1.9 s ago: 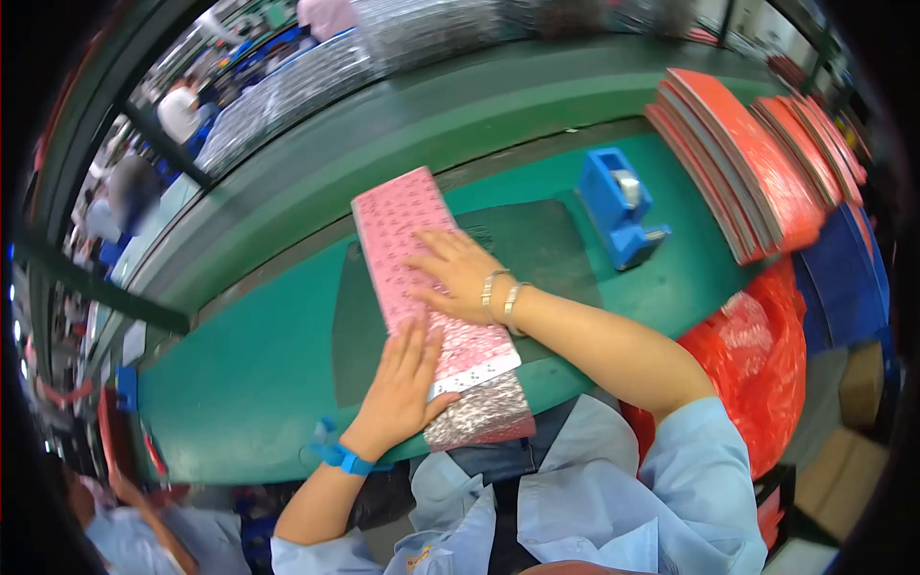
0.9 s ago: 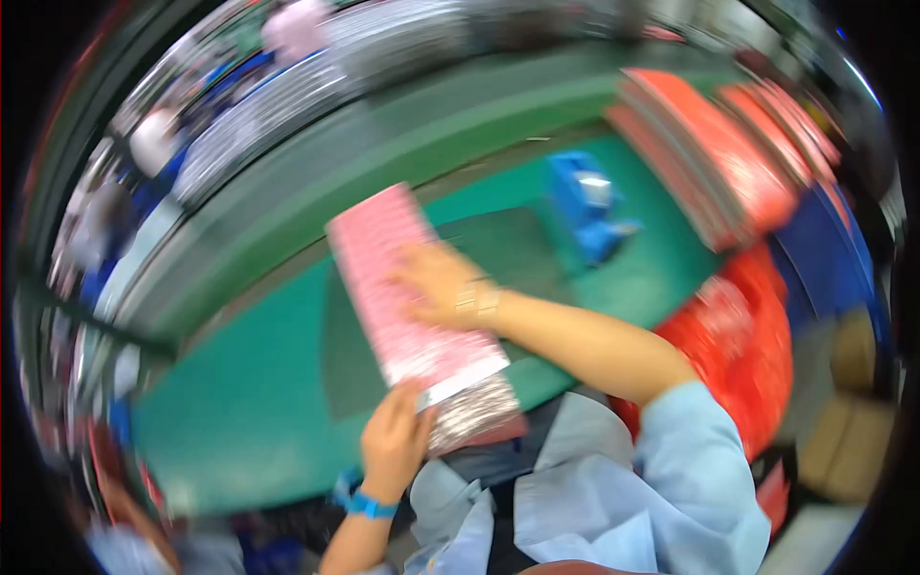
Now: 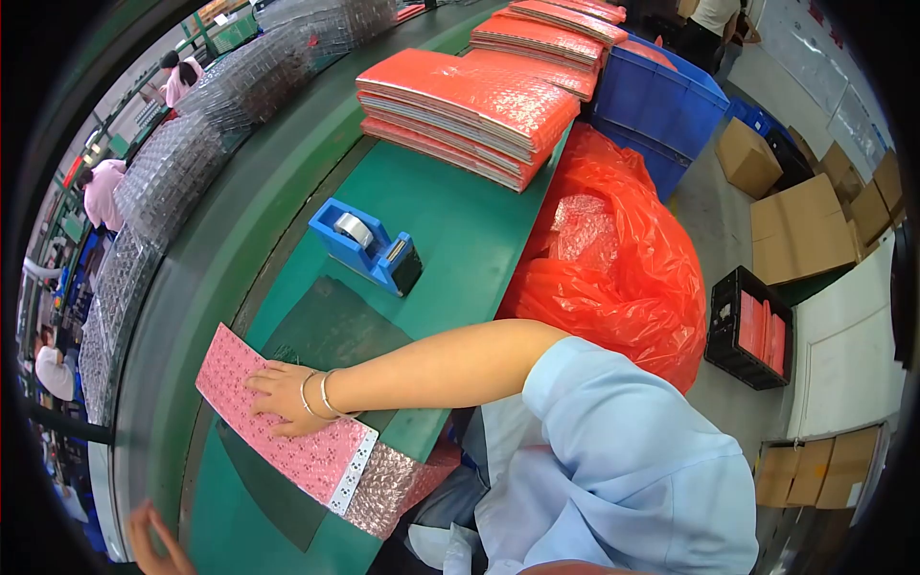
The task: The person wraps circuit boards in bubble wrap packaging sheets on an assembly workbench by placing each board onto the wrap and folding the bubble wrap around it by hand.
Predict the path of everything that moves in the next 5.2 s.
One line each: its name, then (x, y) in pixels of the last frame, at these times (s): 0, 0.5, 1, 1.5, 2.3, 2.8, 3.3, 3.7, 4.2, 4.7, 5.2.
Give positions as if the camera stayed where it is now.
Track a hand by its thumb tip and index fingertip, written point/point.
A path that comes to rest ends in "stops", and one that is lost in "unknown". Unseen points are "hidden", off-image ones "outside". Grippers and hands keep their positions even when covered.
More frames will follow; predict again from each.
pink bubble wrap bundle: (292, 428) (292, 429) (292, 428) (305, 420) (301, 402) (299, 415) (291, 415) stops
white keyboard circuit board: hidden hidden hidden hidden hidden hidden hidden (148, 544) (147, 536) (142, 519) (123, 502)
left hand: (150, 515)/(145, 503) (195, 476)/(189, 468) (199, 476)/(194, 466) (202, 476)/(196, 466) (203, 479)/(200, 475) (118, 528)/(116, 528) (148, 501)/(140, 498) (156, 537)/(139, 531) (159, 540)/(148, 534) (156, 526)/(147, 520) (140, 510)/(133, 504)
right hand: (276, 432)/(254, 412) (270, 430)/(255, 411) (264, 413)/(248, 387) (277, 420)/(256, 396) (278, 420)/(254, 406) (264, 411)/(249, 404) (267, 410)/(252, 408) stops

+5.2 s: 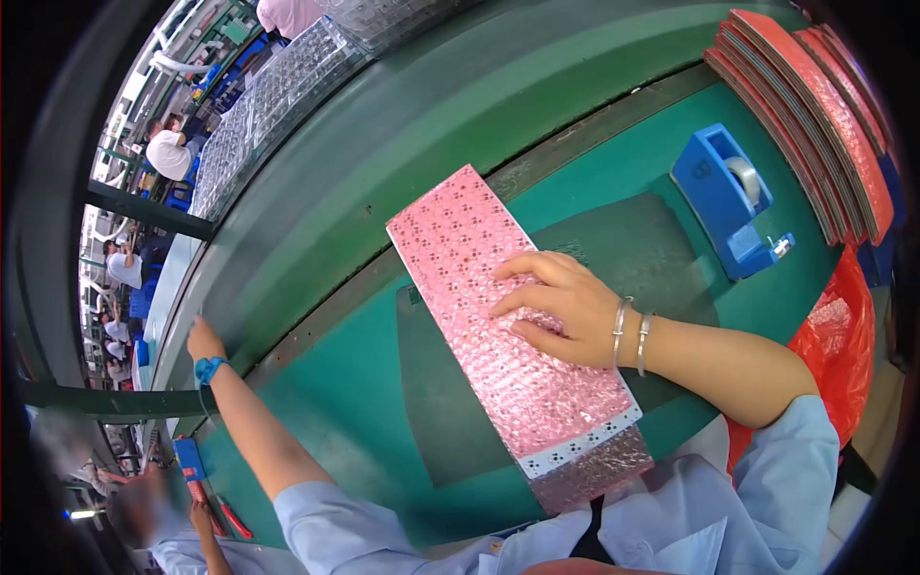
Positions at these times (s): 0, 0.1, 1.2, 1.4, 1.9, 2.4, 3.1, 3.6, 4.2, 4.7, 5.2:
pink bubble wrap bundle: (513, 328) (513, 328) (513, 328) (513, 328) (513, 328) (513, 328) (595, 448) (570, 426) (532, 393) (525, 366) (531, 367)
white keyboard circuit board: (193, 328) (180, 307) (546, 366) (542, 374) (522, 374) (528, 359) (514, 364) hidden hidden hidden hidden
left hand: (210, 328)/(204, 318) (189, 315)/(184, 303) (589, 461)/(605, 452) (587, 467)/(603, 459) (583, 464)/(597, 455) (593, 454)/(603, 421) (584, 453)/(599, 420) unknown
right hand: (526, 326)/(500, 317) (524, 325)/(502, 315) (543, 283)/(546, 239) (547, 278)/(549, 235) (534, 278)/(537, 233) (535, 292)/(527, 239) (441, 225)/(438, 174) unknown

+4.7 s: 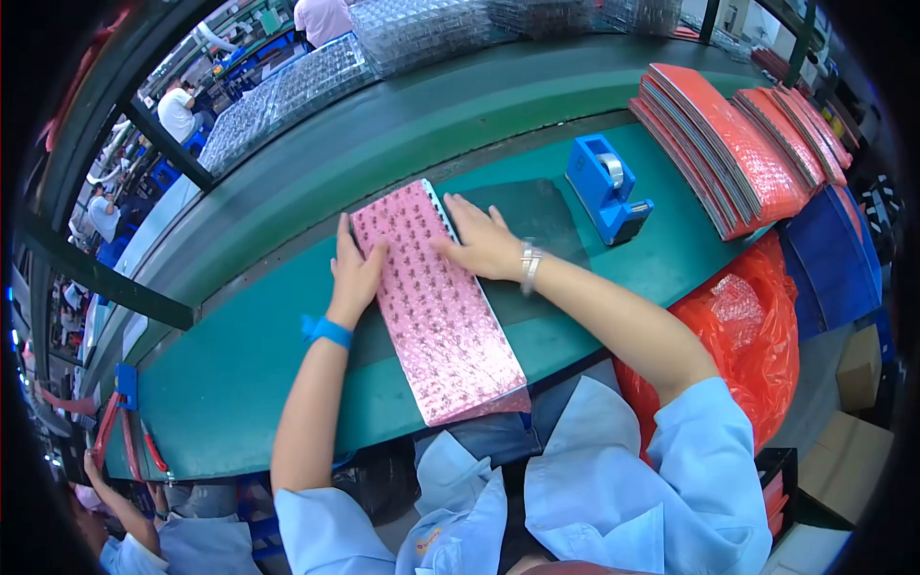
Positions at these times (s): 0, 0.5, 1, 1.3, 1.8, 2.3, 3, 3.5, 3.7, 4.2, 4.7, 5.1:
pink bubble wrap bundle: (438, 305) (443, 309) (437, 315) (438, 314) (440, 323) (434, 323) (432, 325) (431, 325) (432, 329) (435, 317) (449, 313) (443, 337)
left hand: (392, 246)/(355, 223) (416, 229)/(383, 192) (415, 208)/(404, 185) (398, 193)/(402, 191) (406, 172)/(406, 169) (392, 200)/(390, 202) (400, 190)/(400, 191) (400, 201)/(402, 196) (407, 205)/(407, 184) (372, 280)/(353, 241) (195, 243)/(174, 231) (202, 273)/(178, 267)
right hand: (437, 250)/(446, 200) (430, 250)/(427, 197) (422, 255)/(430, 204) (419, 257)/(432, 206) (421, 260)/(427, 211) (423, 257)/(426, 215) (432, 257)/(428, 215) (431, 258)/(419, 213) (432, 257)/(420, 217) (406, 255)/(400, 214) (366, 271)/(363, 220) (369, 268)/(364, 217)

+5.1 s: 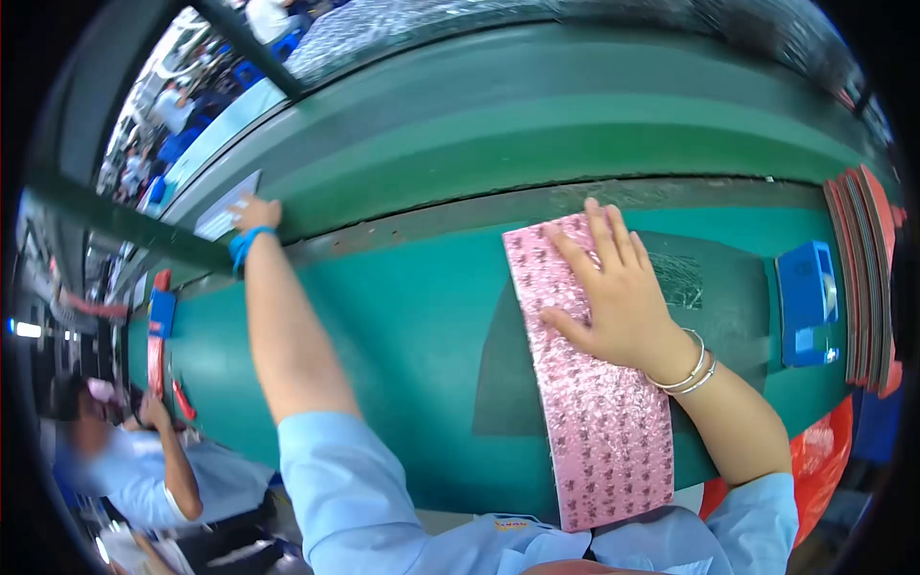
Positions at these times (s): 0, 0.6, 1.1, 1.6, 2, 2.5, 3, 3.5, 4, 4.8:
pink bubble wrap bundle: (597, 374) (597, 374) (597, 374) (597, 374) (597, 374) (597, 374) (597, 374) (597, 374) (633, 477) (626, 442)
white keyboard circuit board with black sockets: (227, 207) (238, 202) (248, 200) (237, 185) (218, 115) (723, 438) (644, 453) (623, 432) (623, 432) (623, 417)
left hand: (271, 204)/(241, 193) (253, 203)/(225, 199) (267, 196)/(238, 189) (256, 180)/(242, 181) (161, 122)/(164, 124) (527, 552)/(513, 477) (605, 534)/(574, 481) (619, 516)/(610, 469) (620, 511)/(617, 471) (610, 509)/(612, 470)
right hand: (550, 311)/(560, 231) (554, 305)/(562, 227) (554, 310)/(564, 235) (555, 308)/(563, 235) (558, 303)/(573, 229) (775, 337)/(725, 269) (629, 343)/(645, 285) (618, 344)/(659, 303) (615, 343)/(657, 295) (577, 287)/(596, 229)

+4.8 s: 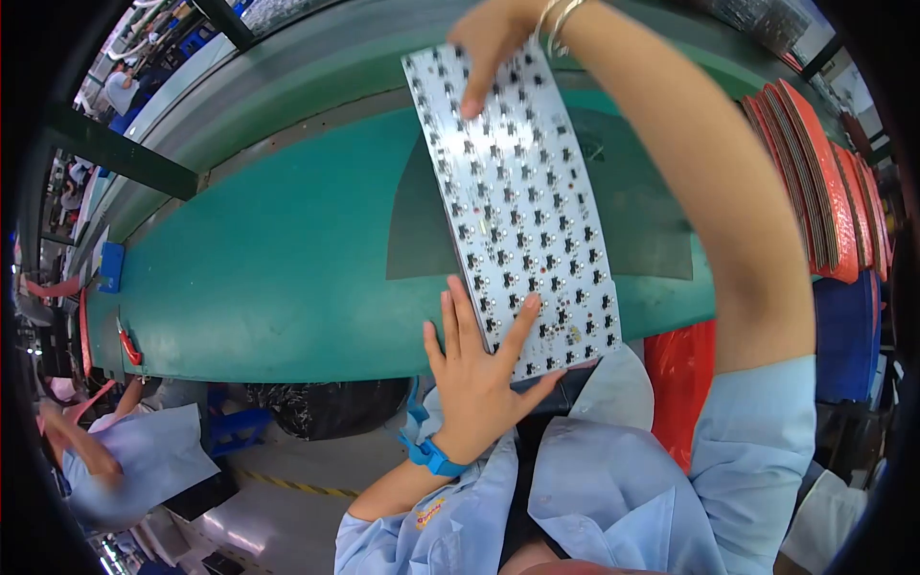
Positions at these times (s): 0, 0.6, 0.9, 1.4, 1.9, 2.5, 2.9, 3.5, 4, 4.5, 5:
pink bubble wrap bundle: (553, 314) (536, 267) (489, 193) (497, 220) (491, 215) (504, 213) (498, 220) (514, 216) (515, 222) (505, 222) (558, 204)
white keyboard circuit board with black sockets: (517, 208) (484, 51) hidden hidden hidden hidden hidden hidden hidden hidden hidden
left hand: (541, 362)/(527, 293) (455, 181)/(447, 134) (440, 138)/(442, 113) (408, 117)/(420, 87) (497, 261)/(466, 190) (522, 300)/(498, 219) (501, 145)/(459, 99) (497, 98)/(465, 70) (524, 99)/(484, 74) (496, 94)/(467, 84) (551, 87)/(536, 83)
right hand: (466, 116)/(489, 91) outside (562, 247)/(544, 206) (543, 359)/(527, 331) (544, 340)/(531, 295) (575, 320)/(580, 237) (510, 171)/(520, 115) (518, 178)/(508, 115) (516, 178)/(506, 115) (461, 196)/(453, 137) (554, 166)/(544, 117)

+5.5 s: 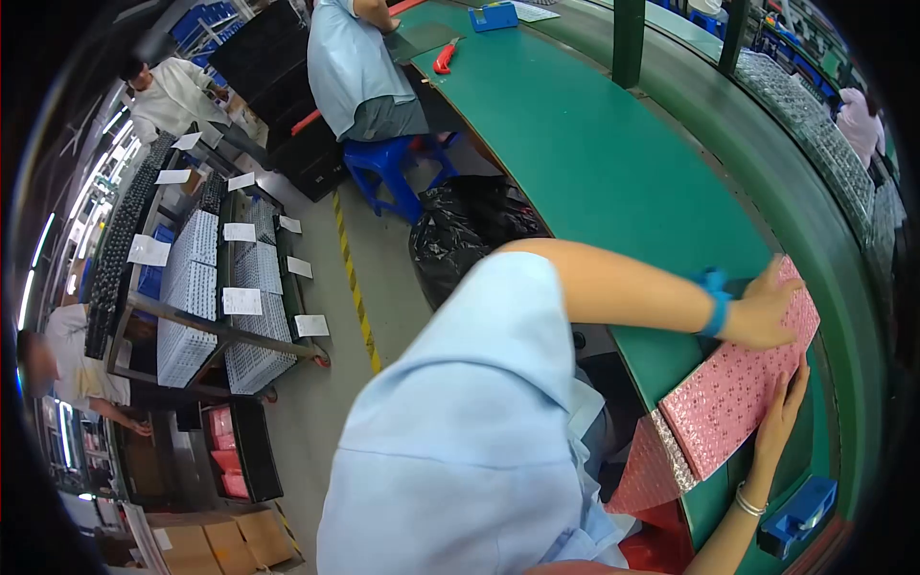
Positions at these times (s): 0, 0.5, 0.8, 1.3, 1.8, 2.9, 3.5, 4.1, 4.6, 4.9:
pink bubble wrap bundle: (740, 381) (771, 473) (779, 511) (704, 337) (671, 265) stops
left hand: (780, 334)/(794, 287) (774, 482)/(793, 447) (780, 524)/(798, 500) (736, 322)/(764, 297) (683, 234)/(705, 223) (509, 221)/(535, 159) (545, 208)/(566, 165) (664, 220)/(692, 191) (662, 227)/(686, 210) (657, 214)/(677, 202)
right hand: (788, 387)/(800, 357) (780, 500)/(804, 472) (777, 538)/(799, 512) (712, 364)/(740, 338) (689, 269)/(716, 246) unknown

